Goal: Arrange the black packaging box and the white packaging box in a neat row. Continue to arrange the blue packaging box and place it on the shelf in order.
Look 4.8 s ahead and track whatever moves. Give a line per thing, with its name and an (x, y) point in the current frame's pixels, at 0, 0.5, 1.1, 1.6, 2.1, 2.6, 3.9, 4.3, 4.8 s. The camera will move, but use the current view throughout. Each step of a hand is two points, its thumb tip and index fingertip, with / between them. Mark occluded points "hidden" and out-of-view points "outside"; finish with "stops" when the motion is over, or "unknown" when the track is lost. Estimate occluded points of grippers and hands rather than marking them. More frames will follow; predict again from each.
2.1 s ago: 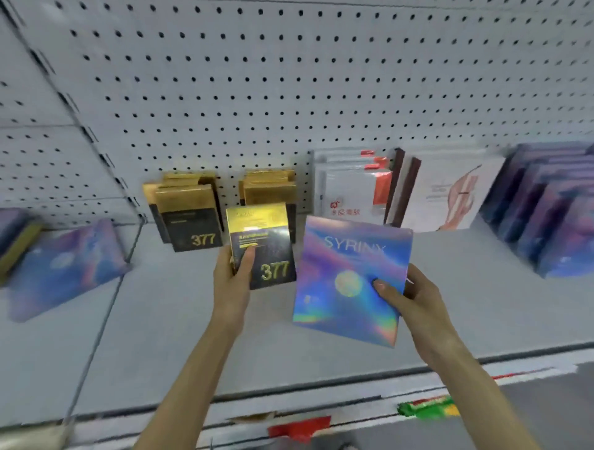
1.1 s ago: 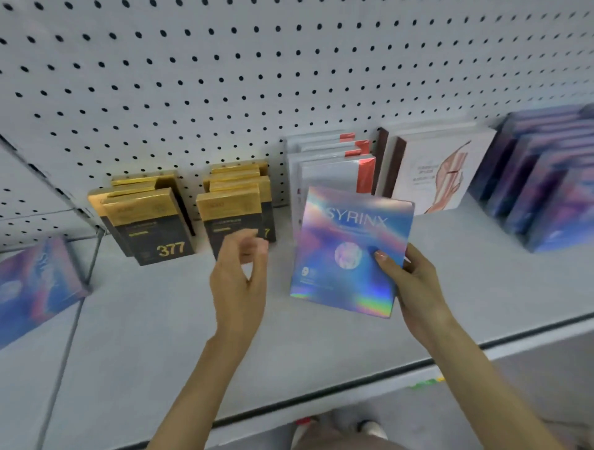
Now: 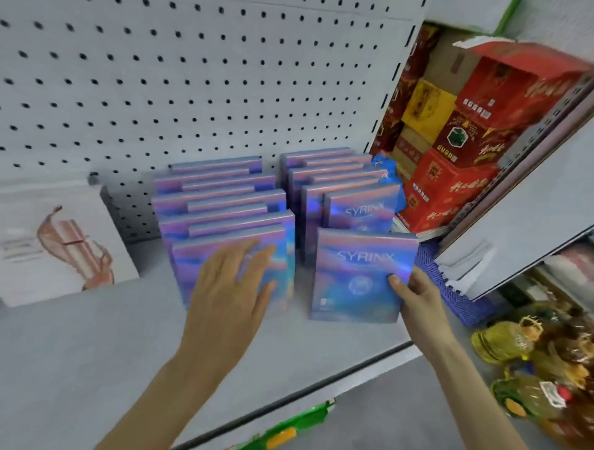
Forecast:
blue SYRINX box: (362, 277) (352, 239) stops
left hand: (272, 278)/(268, 243) (269, 257)/(254, 213) (221, 284)/(213, 232) outside unknown
right hand: (386, 279)/(384, 267) (373, 234)/(379, 223) (352, 260)/(386, 244) outside unknown

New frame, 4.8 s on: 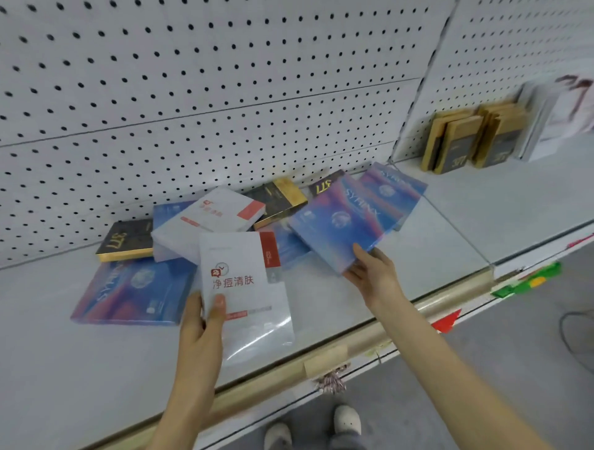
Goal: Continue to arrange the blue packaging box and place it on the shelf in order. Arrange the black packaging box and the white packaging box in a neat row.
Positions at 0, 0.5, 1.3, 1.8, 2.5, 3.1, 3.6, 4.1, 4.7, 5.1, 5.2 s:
white box with red corner: (245, 295) (491, 266) outside (557, 128) (549, 131) stops
blue SYRINX box: (342, 223) (551, 251) outside outside outside outside outside outside outside outside hidden
left hand: (218, 290)/(221, 277) (484, 262)/(479, 257) outside/(589, 163) (557, 135)/(543, 131) outside outside outside outside outside outside outside
right hand: (352, 246)/(350, 242) outside/(587, 267) outside outside outside outside outside outside outside outside outside

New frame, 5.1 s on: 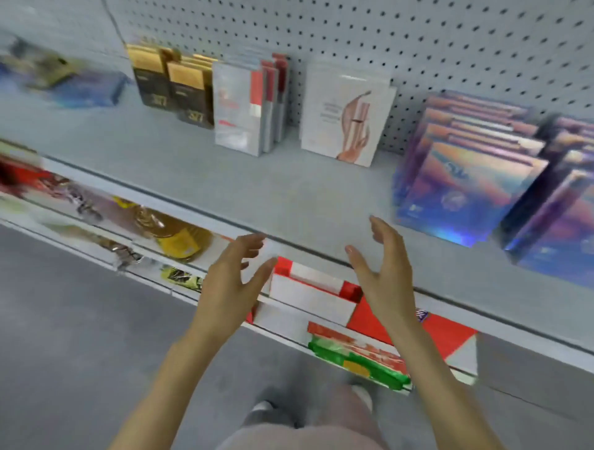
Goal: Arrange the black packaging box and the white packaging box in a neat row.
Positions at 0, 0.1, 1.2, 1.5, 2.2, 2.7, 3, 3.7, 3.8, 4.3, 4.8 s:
black and gold 377 box: hidden (52, 72) (52, 72) (52, 72) (52, 72) (20, 57) outside (1, 86) (1, 85) outside (11, 83)
blue SYRINX box: (93, 89) (93, 89) (93, 89) (93, 89) (93, 89) (93, 89) (93, 89) (97, 99) (92, 99) (43, 84) (54, 95)
left hand: (273, 259)/(267, 236) (210, 257)/(204, 236) outside outside outside outside outside outside outside outside (13, 95)/outside
right hand: (348, 247)/(368, 216) (273, 244)/(289, 206) (7, 90)/(19, 74) (30, 78)/(51, 79) (45, 73)/(56, 81) (26, 62)/(28, 57) (0, 65)/(3, 51) (90, 98)/(120, 104) (85, 98)/(115, 103) (41, 82)/(65, 82) (61, 90)/(59, 79)

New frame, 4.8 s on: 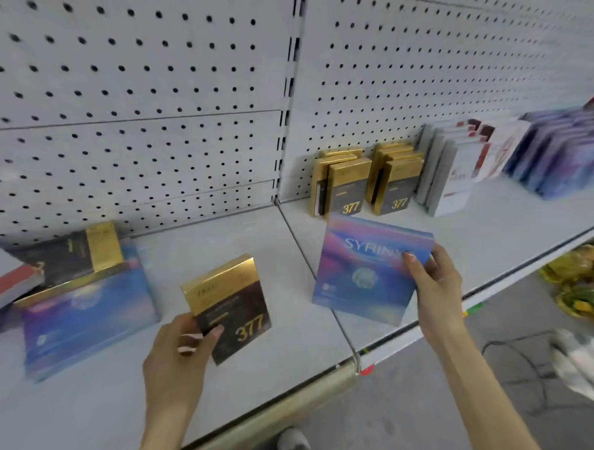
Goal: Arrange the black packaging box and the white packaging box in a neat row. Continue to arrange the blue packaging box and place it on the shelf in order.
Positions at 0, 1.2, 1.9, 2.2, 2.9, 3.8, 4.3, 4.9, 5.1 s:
black and gold 377 box: (227, 308) (341, 204) (342, 199) stops
blue SYRINX box: (371, 270) (425, 234) (454, 229) (552, 221) outside outside outside hidden hidden
left hand: (219, 325)/(213, 321) (330, 212)/(321, 213) (412, 224)/(407, 222) (537, 229)/(514, 231) (581, 202)/(584, 192) (563, 191)/(552, 185) outside outside outside
right hand: (406, 254)/(409, 244) (432, 262)/(433, 246) (461, 255)/(454, 242) (549, 245)/(544, 233) outside (578, 190)/(587, 183) outside outside/(586, 311) outside/(582, 382)

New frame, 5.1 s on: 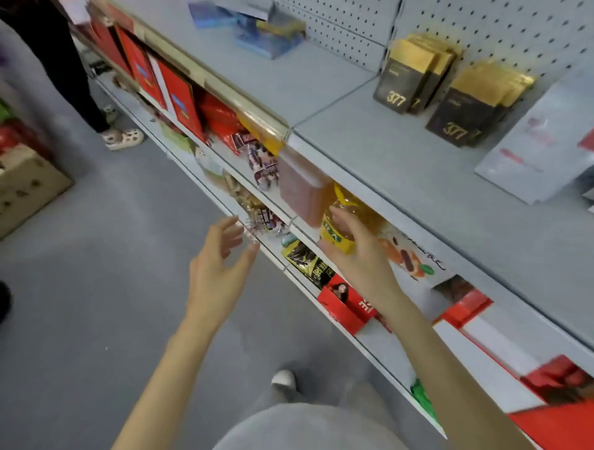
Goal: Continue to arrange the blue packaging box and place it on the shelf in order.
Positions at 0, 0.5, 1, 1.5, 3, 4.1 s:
white box with red corner: (246, 6) (246, 6) (246, 6) (249, 10) (186, 5) (358, 116)
blue SYRINX box: hidden (253, 15) (253, 15) (253, 15) (237, 8) (397, 155)
left hand: (256, 242)/(242, 216) (202, 129)/(198, 114) (179, 39)/(176, 25) outside outside (353, 101)/(357, 98)
right hand: (317, 240)/(328, 203) (236, 110)/(240, 90) (229, 24)/(235, 19) outside/(230, 2) outside (404, 167)/(427, 171)

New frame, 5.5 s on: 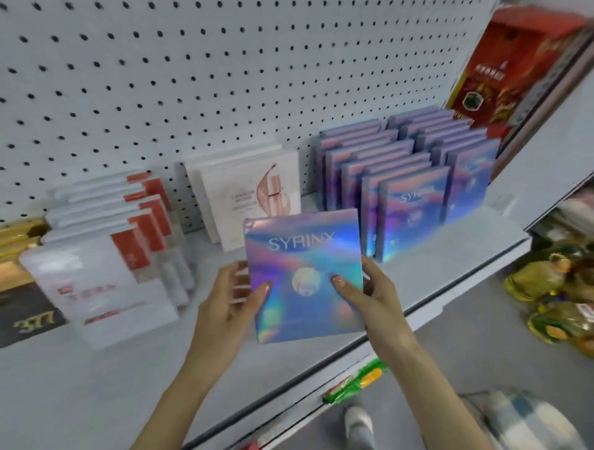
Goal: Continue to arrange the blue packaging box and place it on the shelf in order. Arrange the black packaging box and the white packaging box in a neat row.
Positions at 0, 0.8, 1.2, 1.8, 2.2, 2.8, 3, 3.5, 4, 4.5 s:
blue SYRINX box: (305, 276) (451, 216) (447, 215) (445, 269) hidden hidden hidden hidden hidden hidden
left hand: (269, 289)/(256, 266) (391, 244)/(391, 235) (386, 249)/(370, 244) outside unknown
right hand: (334, 282)/(335, 263) (431, 224)/(441, 214) (427, 234)/(439, 228) outside/(278, 420) outside unknown

